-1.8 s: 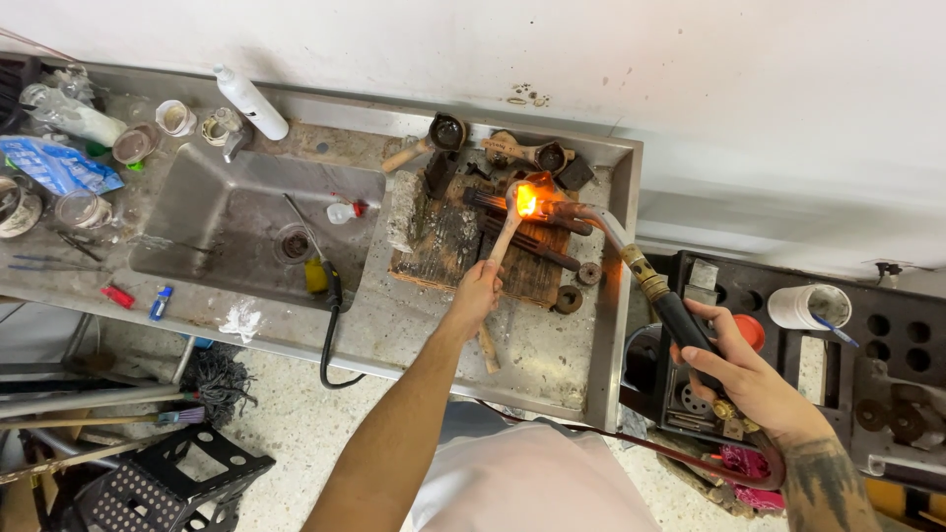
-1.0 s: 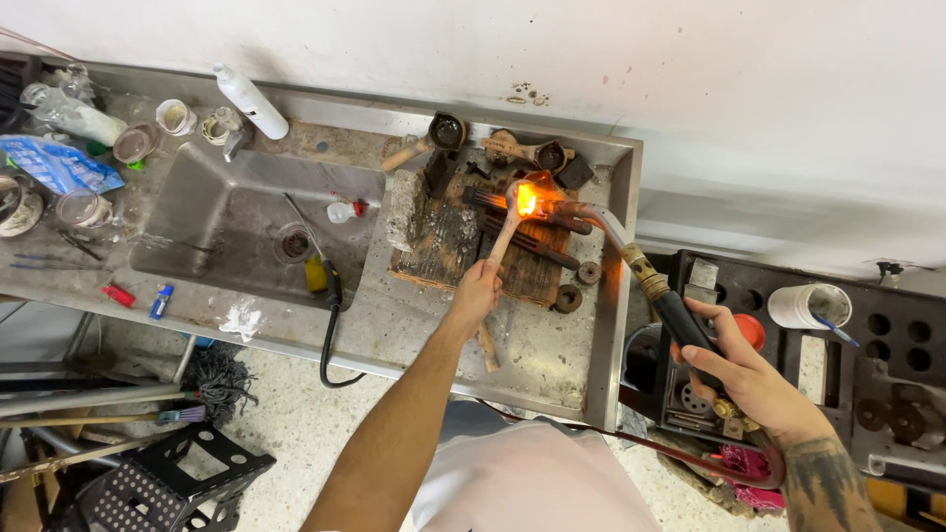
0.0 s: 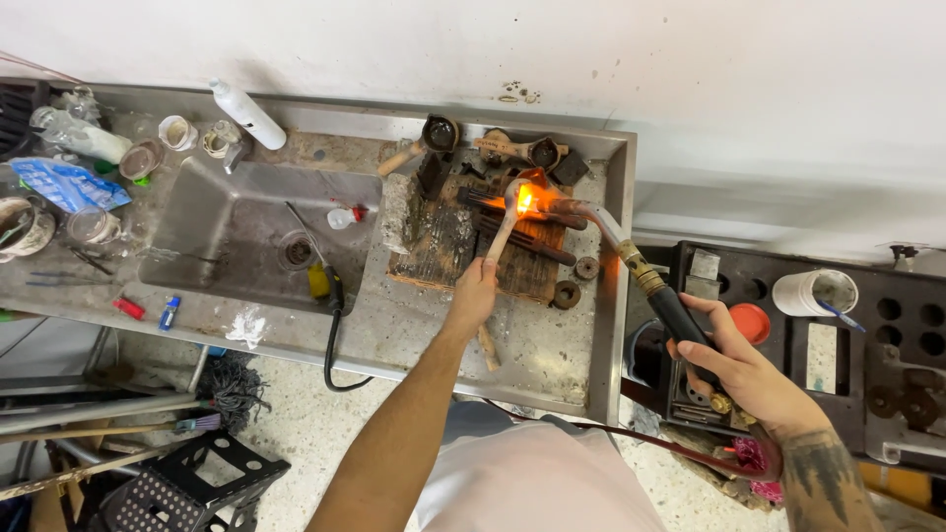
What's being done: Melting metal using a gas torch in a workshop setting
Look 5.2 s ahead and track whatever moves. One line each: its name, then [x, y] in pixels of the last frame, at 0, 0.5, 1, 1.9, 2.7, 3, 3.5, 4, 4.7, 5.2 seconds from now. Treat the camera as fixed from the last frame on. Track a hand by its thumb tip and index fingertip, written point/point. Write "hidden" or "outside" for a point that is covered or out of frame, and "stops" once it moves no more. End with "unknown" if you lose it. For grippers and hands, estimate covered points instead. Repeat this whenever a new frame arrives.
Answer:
gas torch with black handle and bent nozzle: [647, 278] [649, 281] [648, 283] [645, 275] [653, 284] [670, 292] [625, 271] [648, 284] [643, 294] [588, 283]
glowing crucible with wooden handle: [508, 220] [511, 219] [508, 215] [433, 247] [426, 244] stops
left hand: [491, 260]/[502, 273] [492, 258]/[495, 276] [488, 254]/[493, 271] [418, 284]/[438, 295] [418, 279]/[427, 287] [402, 305]/[400, 313] [434, 365]/[433, 348] [431, 257]/[436, 238] [431, 394]/[437, 390] [354, 438]/[364, 452]
right hand: [684, 345]/[672, 301] [684, 349]/[673, 305] [682, 349]/[671, 305] [684, 344]/[672, 301] [689, 352]/[678, 310] [707, 363]/[703, 316] [661, 337]/[654, 291] [679, 355]/[675, 306] [674, 362]/[672, 319] [622, 347]/[616, 303]

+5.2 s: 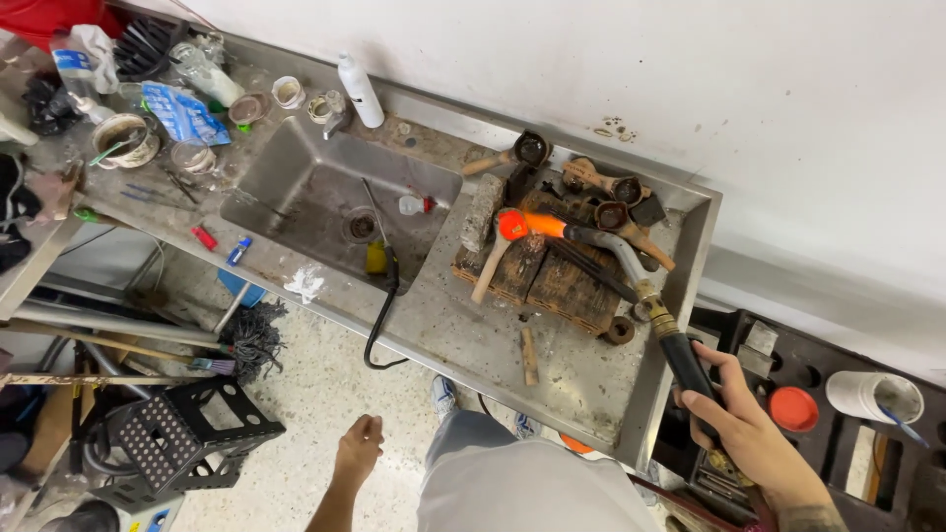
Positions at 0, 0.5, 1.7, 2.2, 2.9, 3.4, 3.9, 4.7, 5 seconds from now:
gas torch with black handle and bent nozzle: [664, 322] [642, 321] [634, 318] [633, 317] stops
left hand: [377, 417]/[382, 433] [397, 436]/[400, 438] [402, 435]/[407, 437] [373, 417]/[371, 424] [388, 429]/[390, 429] stops
right hand: [688, 393]/[686, 348] [665, 391]/[662, 342] [658, 384]/[653, 341] [657, 383]/[653, 341] [656, 382]/[652, 339] stops

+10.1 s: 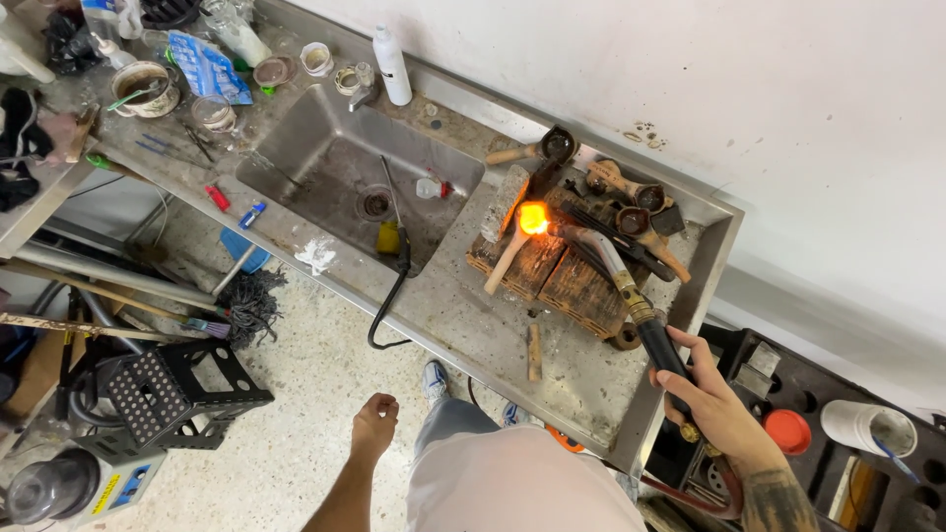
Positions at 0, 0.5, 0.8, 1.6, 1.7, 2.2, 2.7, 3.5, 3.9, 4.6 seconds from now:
left hand: [393, 403]/[396, 402] [390, 405]/[384, 402] [393, 392]/[385, 387] [383, 399]/[384, 388] [384, 401]/[385, 389] [385, 401]/[388, 392] [393, 404]/[390, 395] [404, 387]/[398, 385] [418, 358]/[419, 360] [486, 288]/[485, 286]

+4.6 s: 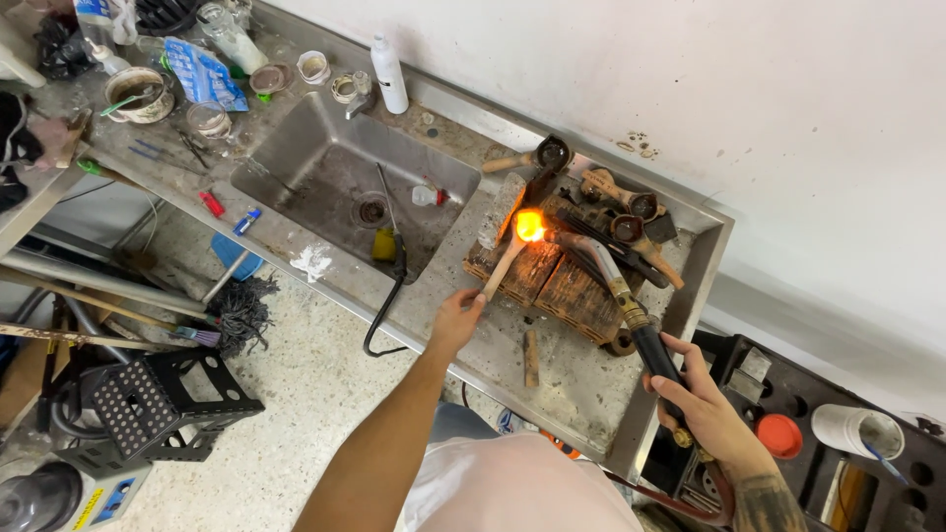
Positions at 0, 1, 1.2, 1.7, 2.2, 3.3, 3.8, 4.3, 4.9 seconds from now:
left hand: [482, 295]/[480, 293] [496, 293]/[494, 306] [495, 293]/[492, 302] [484, 319]/[478, 316] [445, 363]/[447, 365] [430, 311]/[436, 306] [453, 351]/[445, 329] stops

